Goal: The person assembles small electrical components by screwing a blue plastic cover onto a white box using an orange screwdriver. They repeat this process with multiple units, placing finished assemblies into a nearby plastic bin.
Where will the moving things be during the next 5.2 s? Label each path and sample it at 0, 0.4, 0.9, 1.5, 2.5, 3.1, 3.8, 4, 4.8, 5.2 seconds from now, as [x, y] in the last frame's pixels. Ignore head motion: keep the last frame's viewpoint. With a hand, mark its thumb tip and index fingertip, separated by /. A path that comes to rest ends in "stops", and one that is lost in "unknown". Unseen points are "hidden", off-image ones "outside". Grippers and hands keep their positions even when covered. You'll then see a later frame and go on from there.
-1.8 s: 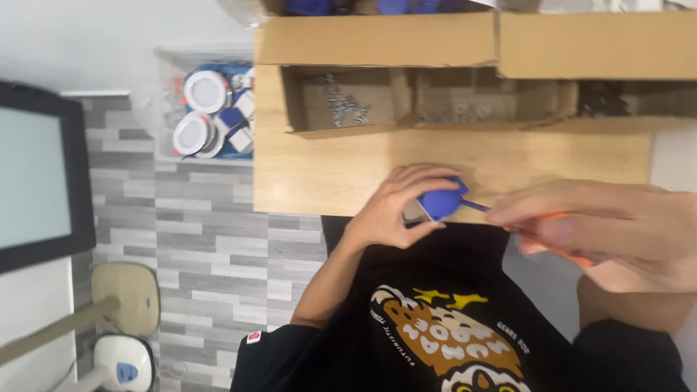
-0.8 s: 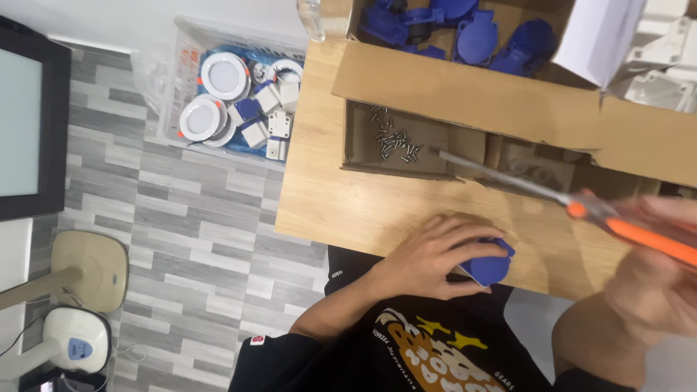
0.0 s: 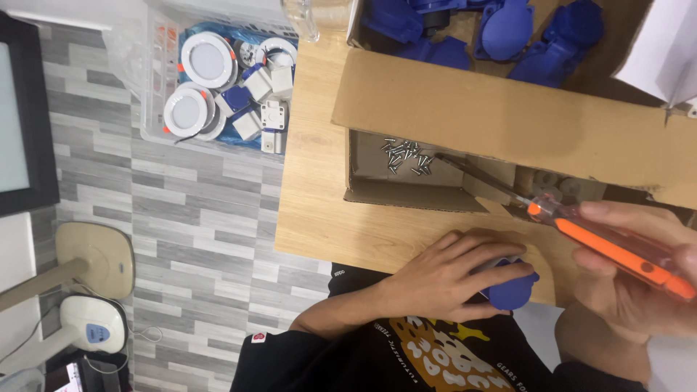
orange screwdriver: [547, 211] [612, 251] [641, 363] outside [670, 375] [677, 365] outside outside outside outside
white box with blue cover: [509, 284] [504, 294] [516, 310] [516, 310] [516, 310] [516, 310] [519, 308] [513, 303] [520, 311] [520, 315]
small silver screw: [439, 156] [455, 156] [458, 265] [486, 327] [477, 318] [485, 325] [557, 352] [560, 348] [581, 372] [559, 350]
left hand: [508, 308]/[526, 269] [506, 347]/[521, 274] [467, 315]/[457, 275] [475, 309]/[482, 312] [476, 324]/[472, 325] [487, 334]/[485, 340] [494, 319]/[546, 318] [506, 318]/[532, 298] [520, 329]/[540, 306] [520, 333]/[540, 309]
right hand: [592, 248]/outside outside/[678, 270] outside outside outside outside outside outside outside outside

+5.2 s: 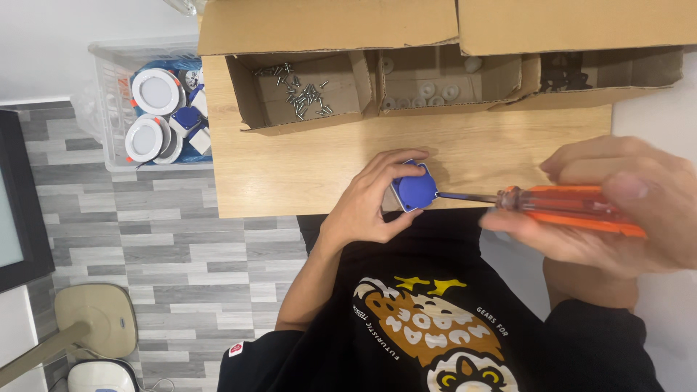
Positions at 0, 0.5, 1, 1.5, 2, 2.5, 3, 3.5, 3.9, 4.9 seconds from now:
orange screwdriver: [531, 204] [534, 197] [534, 220] [522, 202] [525, 224] [520, 215] [523, 221] [522, 217] [521, 212] [518, 206]
white box with blue cover: [413, 187] [414, 191] [416, 201] [418, 201] [416, 198] stops
small silver screw: [436, 194] [440, 202] [448, 228] [449, 223] [447, 224] [446, 212] stops
left hand: [423, 207]/[422, 173] [426, 211]/[424, 174] [424, 219]/[426, 182] [426, 223]/[427, 183] [428, 219]/[425, 181] stops
right hand: [493, 226]/[555, 216] [509, 218]/[606, 160] [554, 226]/[576, 189] [469, 221]/[551, 157] [532, 242]/[568, 208] [471, 256]/[550, 177] [509, 247]/[559, 202] [519, 245]/[560, 198] [507, 234]/[569, 189] [472, 207]/[535, 185]

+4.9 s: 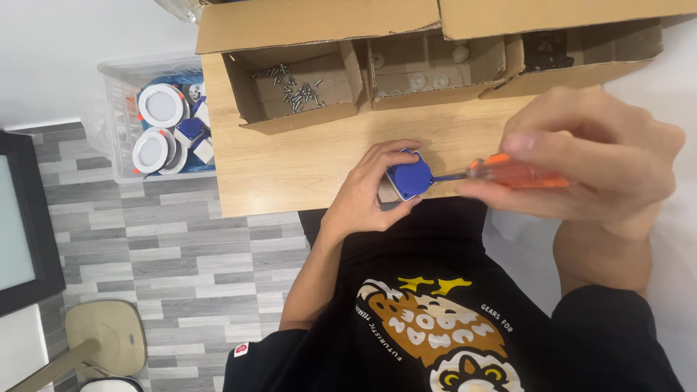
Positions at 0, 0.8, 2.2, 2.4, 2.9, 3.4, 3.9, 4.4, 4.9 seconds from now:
orange screwdriver: [499, 171] [495, 173] [497, 128] [495, 128] [539, 119] [367, 64] [370, 62] [498, 134] [512, 173]
white box with blue cover: [408, 176] [410, 178] [411, 160] [412, 159] [409, 161] [405, 159] [403, 158] [404, 166] [404, 166]
small silver screw: hidden hidden hidden hidden hidden hidden [281, 69] [340, 134] [359, 189]
left hand: [421, 198]/[416, 161] [423, 199]/[417, 162] [432, 184]/[409, 140] [432, 185]/[410, 140] [422, 195]/[401, 144] [417, 189]/[394, 143] [416, 191]/[393, 143] [324, 166]/[319, 144] [361, 196]/[361, 182]
right hand: [457, 178]/[512, 148] [459, 199]/[518, 146] [470, 158]/[482, 117] [452, 154]/[506, 108] [597, 115]/[578, 113] [381, 75]/[396, 45] [389, 71]/[405, 34] [553, 135]/[608, 109] [558, 172]/[606, 152]

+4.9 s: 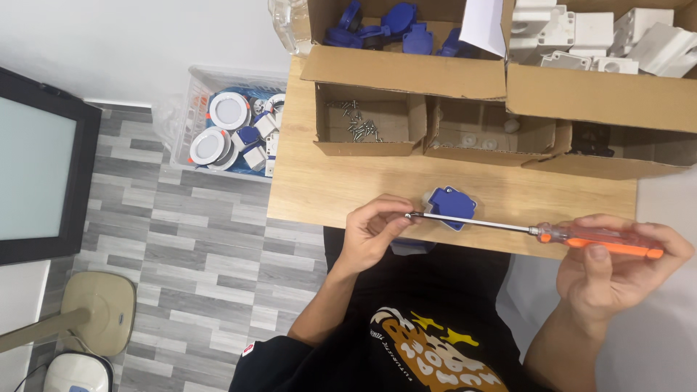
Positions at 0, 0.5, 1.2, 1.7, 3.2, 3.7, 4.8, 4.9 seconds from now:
orange screwdriver: [550, 233] [556, 246] [601, 264] [601, 236] [571, 216] [574, 231] [568, 221] [567, 226]
small silver screw: [408, 216] [414, 226] [445, 249] [474, 224] [485, 218] stops
left hand: [408, 222]/[412, 210] [411, 229]/[413, 224] [441, 251]/[443, 224] [450, 227]/[469, 202] [460, 238]/[473, 202] stops
right hand: [595, 240]/[641, 232] [604, 256]/[650, 244] [675, 288]/[651, 246] [657, 248]/[645, 212] [539, 227]/[630, 170] [590, 257]/[611, 201] [534, 235]/[607, 188] [519, 244]/[608, 216]

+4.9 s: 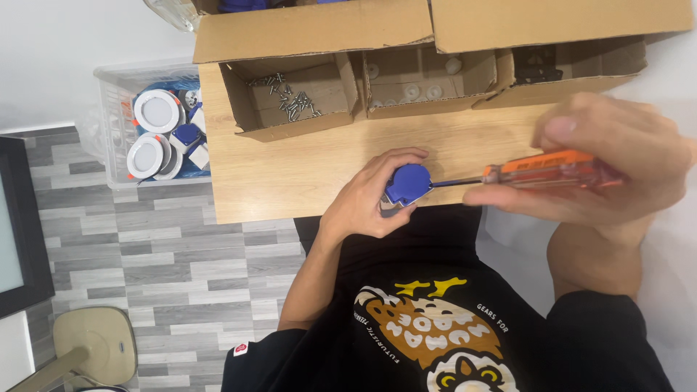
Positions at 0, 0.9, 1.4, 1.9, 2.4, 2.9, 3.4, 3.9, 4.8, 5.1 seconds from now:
orange screwdriver: [514, 174] [508, 175] [505, 180] [503, 176] [503, 166] [507, 182] [504, 172] [506, 169] [552, 160] [509, 109]
white box with blue cover: [407, 185] [408, 185] [408, 186] [409, 186] [409, 186] [409, 185] [410, 185] [409, 185] [405, 187] [396, 196]
left hand: [415, 206]/[421, 163] [415, 207]/[421, 162] [415, 207]/[422, 162] [415, 207]/[422, 163] [417, 207]/[422, 163] [415, 207]/[417, 164] [415, 207]/[418, 164] [417, 207]/[417, 164] [417, 208]/[413, 165] [417, 222]/[415, 180]
right hand: [468, 204]/[554, 155] [463, 215]/[541, 137] [502, 207]/[532, 138] [502, 190]/[519, 137] [462, 187]/[519, 120] [530, 197]/[542, 144] [454, 186]/[525, 142] [494, 194]/[535, 122] [586, 152]/[585, 131] [572, 127]/[563, 81]

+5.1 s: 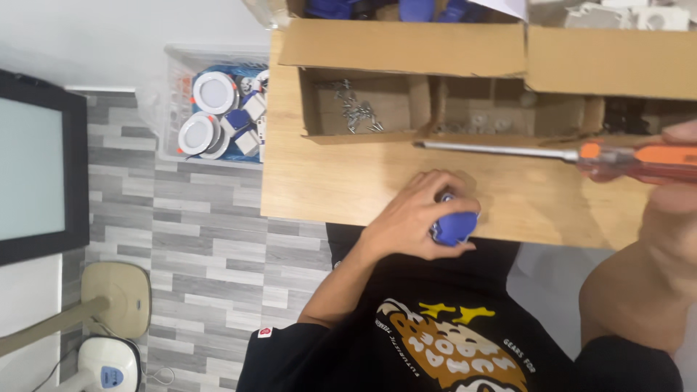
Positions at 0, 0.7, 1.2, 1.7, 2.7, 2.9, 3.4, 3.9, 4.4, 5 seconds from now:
orange screwdriver: [594, 156] [442, 94] [433, 94] [522, 110] [607, 230] [606, 230] [605, 228] [641, 239] [628, 260] [582, 259]
white box with blue cover: [453, 223] [453, 218] [454, 206] [448, 202] [454, 227] stops
small silver screw: hidden hidden hidden [375, 99] [413, 210] [412, 211] [420, 217] [453, 229] [482, 257] [487, 264]
left hand: [470, 254]/[477, 211] [473, 237]/[474, 202] [475, 231]/[474, 182] [454, 231]/[440, 175] [415, 215]/[414, 205] [416, 217]/[414, 209] [424, 223]/[419, 218] [464, 247]/[461, 216] [456, 246]/[474, 202] [468, 251]/[475, 203]
right hand: [671, 190]/[661, 136] [442, 115]/[488, 88] [436, 113]/[478, 87] [557, 118]/[615, 94] [685, 259]/[688, 219] [683, 258]/[678, 221] [680, 252]/[671, 220] outside [671, 266]/outside [595, 264]/[684, 233]

